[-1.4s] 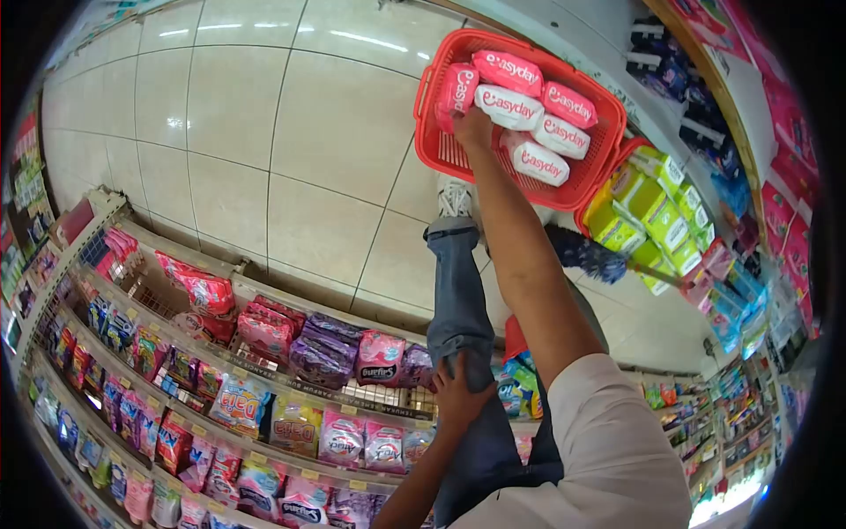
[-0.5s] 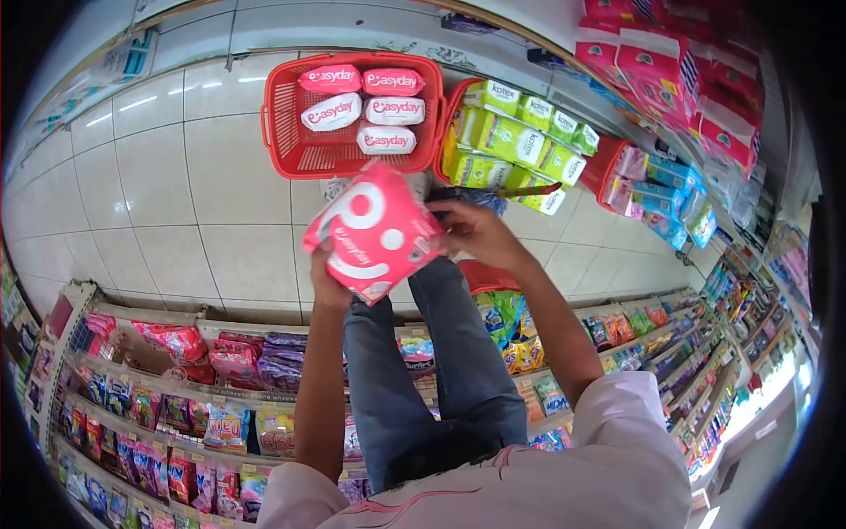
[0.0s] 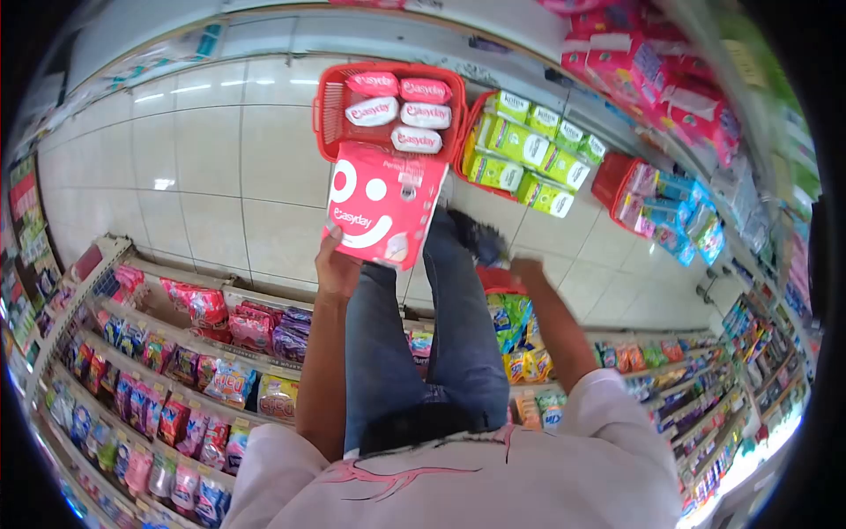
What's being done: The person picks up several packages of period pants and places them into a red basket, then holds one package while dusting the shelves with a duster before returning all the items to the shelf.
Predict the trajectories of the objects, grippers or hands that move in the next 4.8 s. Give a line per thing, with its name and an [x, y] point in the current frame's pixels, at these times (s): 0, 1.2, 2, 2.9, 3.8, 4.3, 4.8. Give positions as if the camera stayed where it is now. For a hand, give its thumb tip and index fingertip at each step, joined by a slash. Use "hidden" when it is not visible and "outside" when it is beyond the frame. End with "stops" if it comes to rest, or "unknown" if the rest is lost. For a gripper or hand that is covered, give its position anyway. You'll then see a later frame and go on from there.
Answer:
pink Easyday period pants pack: [382, 205] hidden hidden hidden outside hidden [100, 508]
blue fluffy duster: [481, 241] [294, 294] [642, 313] [497, 359] hidden [205, 453] [513, 466]
right hand: [514, 272]/[514, 269] outside outside/[535, 481] outside unknown

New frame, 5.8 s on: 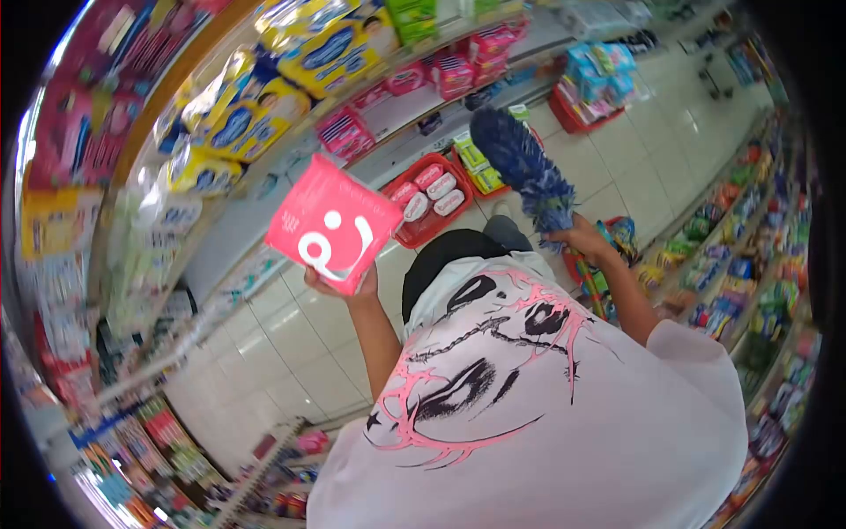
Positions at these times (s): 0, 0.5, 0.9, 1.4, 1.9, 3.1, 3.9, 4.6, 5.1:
pink Easyday period pants pack: [333, 225] [384, 213] [420, 209] [459, 181] [498, 53] [337, 36] hidden hidden hidden
blue fluffy duster: [526, 175] [528, 235] [520, 226] [505, 210] [512, 198] stops
left hand: [305, 269]/[313, 225] [345, 244]/[362, 214] [388, 220]/[399, 205] [438, 194]/[439, 185] [471, 57]/[406, 60] [340, 136]/[276, 94] [189, 33]/[191, 22] [263, 70]/[267, 60] [375, 242]/[381, 234]
right hand: [547, 233]/[554, 231] [546, 241]/[548, 243] [532, 203]/[532, 205] [516, 155]/[513, 159] [539, 67]/[508, 57] [430, 46]/outside unknown

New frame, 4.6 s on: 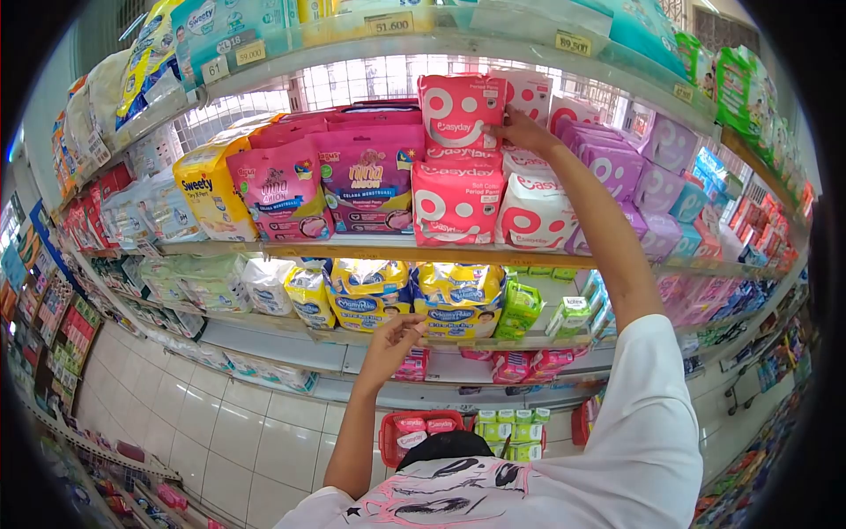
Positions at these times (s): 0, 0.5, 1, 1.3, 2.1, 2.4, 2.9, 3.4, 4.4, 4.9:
pink Easyday period pants pack: [410, 425] [410, 425] [410, 425] [410, 425] [394, 439] [403, 430] [410, 425] [366, 445] [446, 456] [532, 391]
blue fluffy duster: [493, 477] [493, 477] [493, 477] [493, 477] [493, 477] [493, 477] [493, 477] [493, 477] [546, 501] [654, 416]
left hand: [421, 327]/[425, 318] [377, 447]/[384, 445] [433, 515]/[411, 517] [439, 516]/[411, 514] [408, 480]/[380, 471] [397, 451]/[379, 433] [392, 424]/[392, 416] [359, 438]/[360, 437] [444, 445]/[441, 446] [512, 380]/[515, 381]
right hand: [482, 129]/[492, 110] [551, 326]/[548, 331] [461, 464]/[470, 464] [426, 439]/[427, 431] [418, 431]/[414, 429] [428, 406]/[426, 403] [425, 422]/[426, 411] [502, 433]/[491, 440] [562, 520]/[561, 517] [619, 460]/[614, 468]

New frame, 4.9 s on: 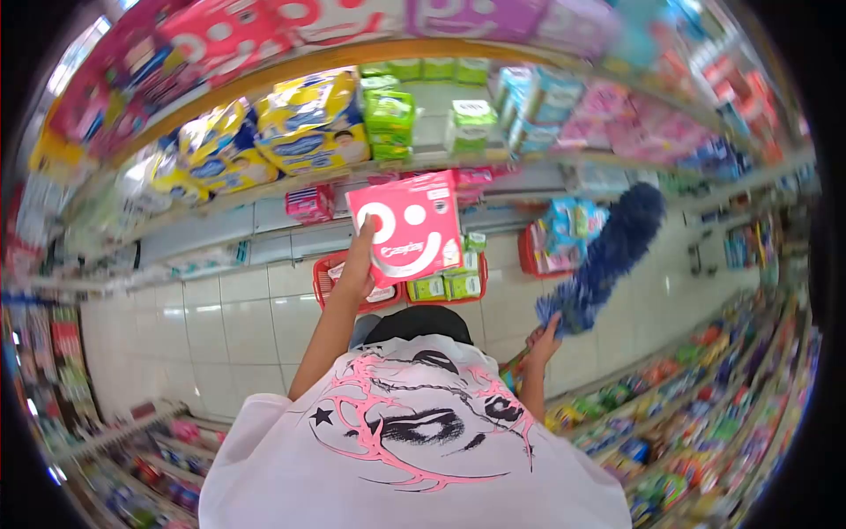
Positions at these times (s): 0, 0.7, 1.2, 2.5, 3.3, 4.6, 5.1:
pink Easyday period pants pack: [406, 227] [404, 179] [354, 212] [442, 257] [372, 278] [337, 271] [322, 256]
blue fluffy duster: [603, 262] [408, 246] [530, 189] [559, 133] [409, 230] [408, 247] [524, 289]
left hand: [366, 219]/[384, 217] [359, 214]/[364, 194] [295, 223]/[328, 204] [412, 259]/[396, 230] [330, 247]/[361, 230] [290, 247]/[329, 222] [272, 270]/[304, 244]
right hand: [550, 319]/[545, 329] [509, 337]/[502, 324] [539, 314]/[536, 313] [504, 287]/[500, 278] [511, 332]/[512, 316] [509, 333]/[511, 311] [544, 356]/[551, 357]

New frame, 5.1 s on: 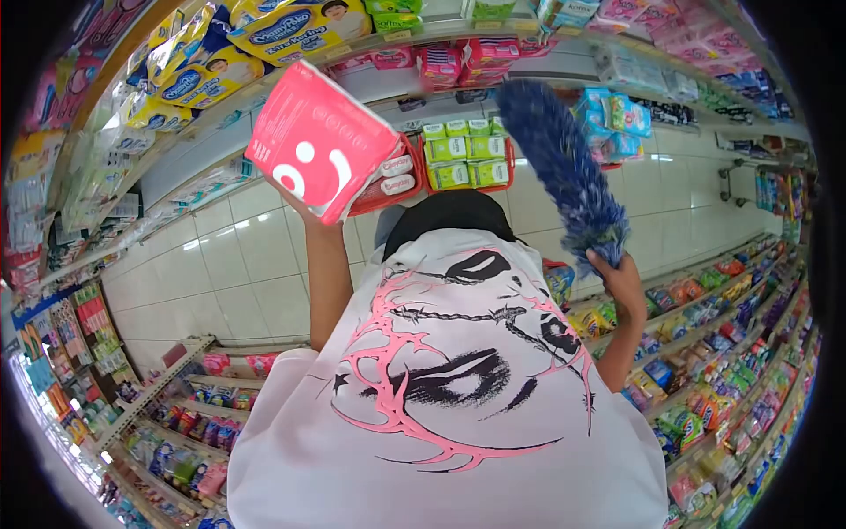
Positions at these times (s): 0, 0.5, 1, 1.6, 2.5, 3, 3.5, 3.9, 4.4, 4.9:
pink Easyday period pants pack: [321, 143] [320, 188] [302, 237] [310, 217] [289, 130] [215, 127] hidden hidden hidden hidden
blue fluffy duster: [568, 175] [515, 237] [473, 223] [472, 202] stops
left hand: [261, 168]/[297, 131] [266, 183]/[299, 157] [249, 253]/[275, 226] [253, 237]/[278, 208] [220, 189]/[209, 141] [157, 191]/[140, 149] unknown
right hand: [592, 257]/[598, 258] [529, 267]/[527, 264] [483, 222]/[489, 237] [496, 191]/[493, 191] [294, 162]/[303, 120] [203, 165]/[216, 101] unknown

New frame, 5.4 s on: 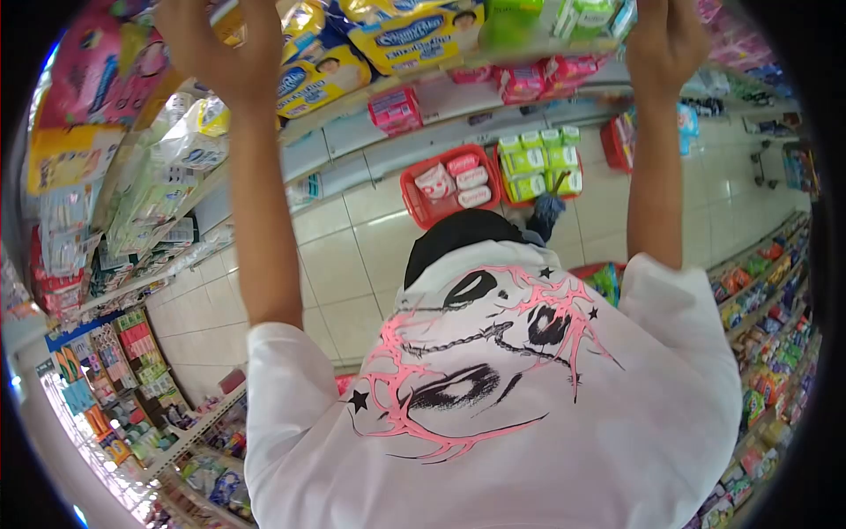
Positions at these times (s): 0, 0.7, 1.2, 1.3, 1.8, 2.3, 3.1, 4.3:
pink Easyday period pants pack: [461, 164] [461, 164] [461, 164] [464, 164] [458, 168] [462, 202] [435, 207] [388, 178]
blue fluffy duster: [546, 212] [546, 212] [546, 212] [546, 212] [546, 212] [544, 253] [653, 181] [408, 221]
left hand: outside [441, 217]/[441, 204] [467, 168]/[463, 155] [469, 168]/[463, 154] [457, 164]/[450, 154] [431, 186]/[452, 185] [360, 214]/[417, 189] [305, 255]/[340, 209]
right hand: outside [489, 296]/[522, 290] [490, 290]/[517, 292] [492, 289]/[517, 292] [570, 186]/[559, 190] [556, 281]/[555, 285] [617, 274]/[616, 283] [516, 302]/[512, 287]

